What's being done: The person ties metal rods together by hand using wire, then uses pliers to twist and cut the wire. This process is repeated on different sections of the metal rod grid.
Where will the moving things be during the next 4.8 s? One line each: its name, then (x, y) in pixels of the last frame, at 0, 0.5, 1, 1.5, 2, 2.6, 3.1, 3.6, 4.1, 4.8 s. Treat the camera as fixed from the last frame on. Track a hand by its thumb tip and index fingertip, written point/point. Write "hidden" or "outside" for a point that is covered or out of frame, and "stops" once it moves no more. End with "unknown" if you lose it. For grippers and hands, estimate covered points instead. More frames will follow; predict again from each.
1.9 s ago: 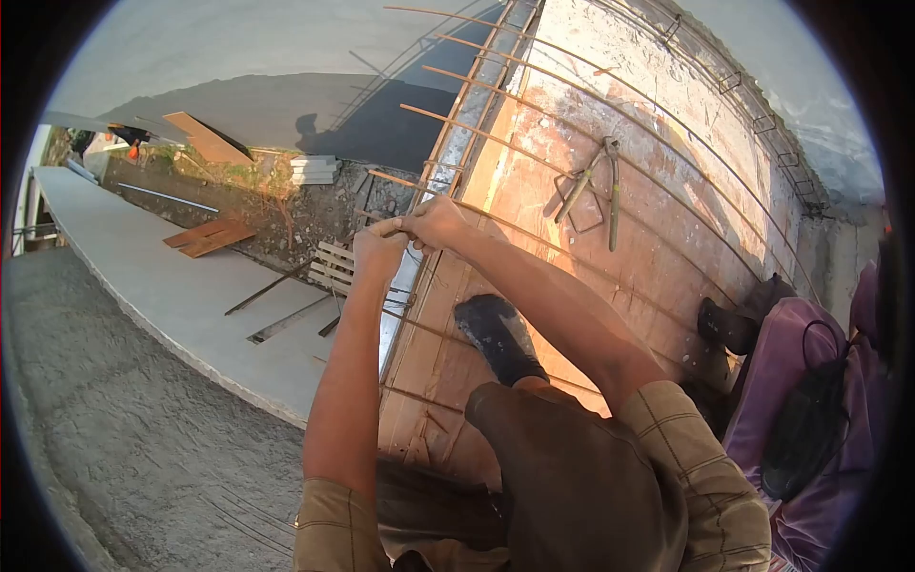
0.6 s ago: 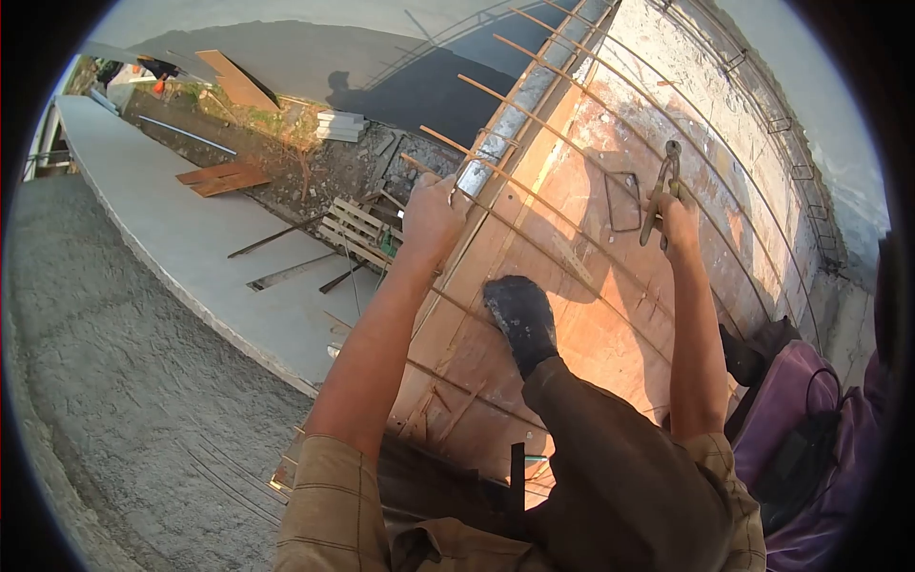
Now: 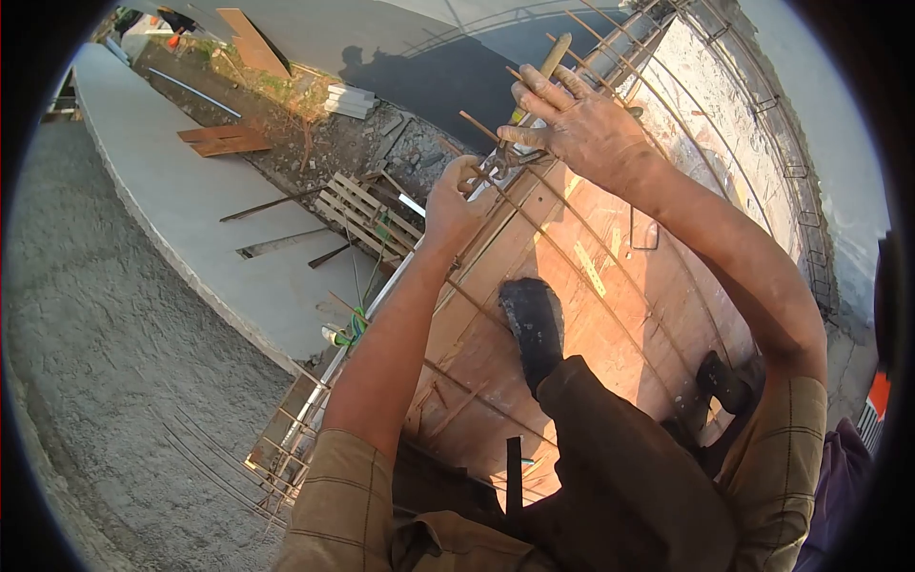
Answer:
long-handled pliers: (523, 114) (523, 125) (543, 133) (537, 174) (539, 179) (565, 166) (575, 145) (570, 129) (582, 136) (567, 258)
left hand: (497, 190)/(477, 163) (494, 188)/(467, 161) (461, 145)/(452, 140) (466, 142)/(470, 150) (462, 143)/(468, 151) (552, 177)/(549, 154) (560, 168)/(560, 137) (563, 152)/(554, 130) (577, 162)/(569, 142) (553, 261)/(541, 256)
right hand: (554, 135)/(504, 125) (554, 143)/(499, 134) (556, 151)/(514, 138) (570, 187)/(567, 171) (585, 215)/(574, 187) (587, 178)/(584, 152) (600, 135)/(567, 102) (573, 108)/(576, 101) (584, 118)/(580, 96) (616, 239)/(599, 212)

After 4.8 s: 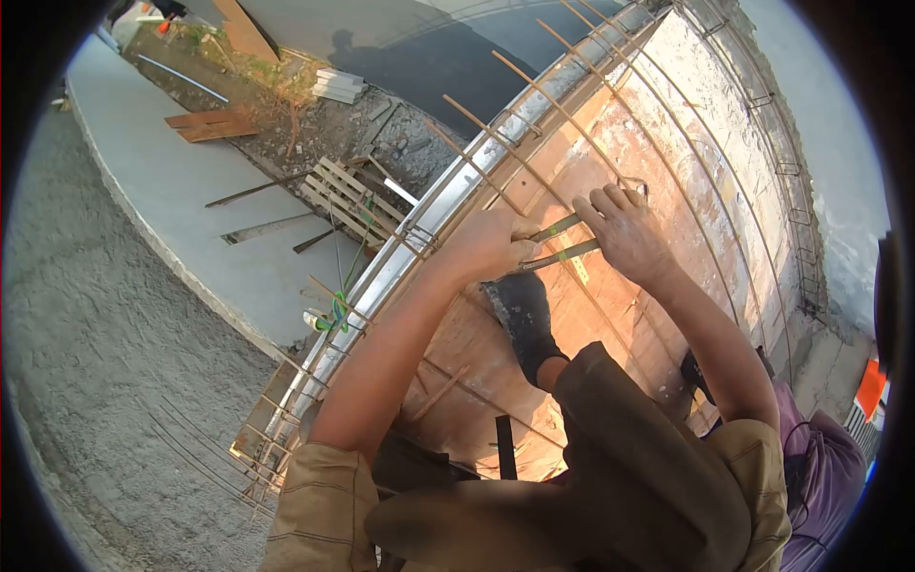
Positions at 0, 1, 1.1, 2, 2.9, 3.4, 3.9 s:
long-handled pliers: (550, 243) (604, 243) stops
rusty steel rod: (555, 196) (555, 196) (555, 196) (674, 242) (664, 215) (667, 183) (680, 164)
rusty steel rod: (608, 163) (608, 163) (608, 163) (608, 163) (680, 159) (673, 157) (673, 157)
thin tie wire: hidden hidden hidden hidden hidden (588, 221) (609, 131)
left hand: (535, 246)/(523, 240) (566, 272)/(563, 266) (579, 257)/(577, 246) (492, 115)/(482, 110) (505, 108)/(497, 95) (526, 85)/(507, 66) (522, 97)/(516, 103)
right hand: (600, 225)/(584, 197) (588, 291)/(584, 283) (594, 281)/(591, 271) (598, 245)/(604, 231) (652, 158)/(654, 151) (617, 233)/(617, 218) (628, 160)/(625, 149)

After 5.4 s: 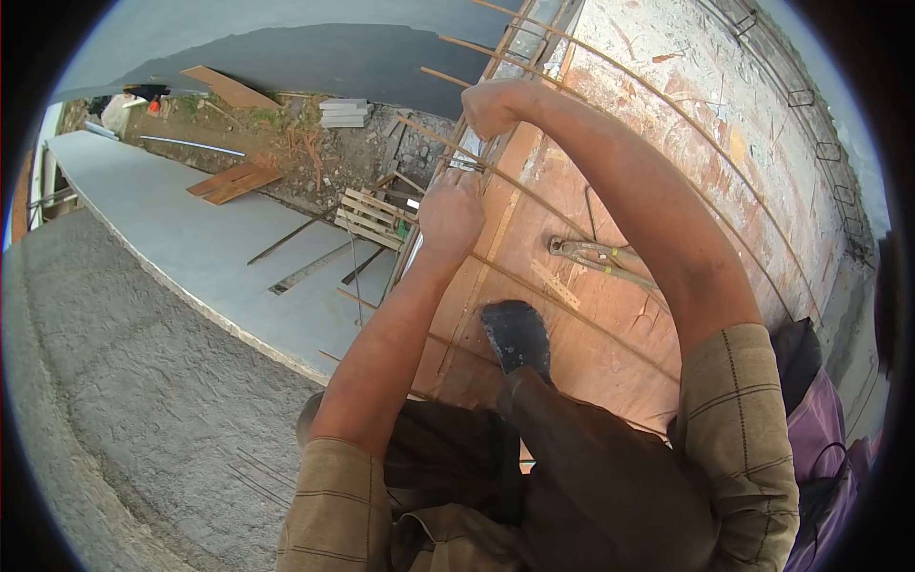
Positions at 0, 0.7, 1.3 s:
left hand: (478, 186)/(474, 179) (474, 153)/(470, 154) (464, 167)/(454, 168)
right hand: (492, 122)/(492, 124) (506, 176)/(501, 176) (538, 169)/(533, 159)

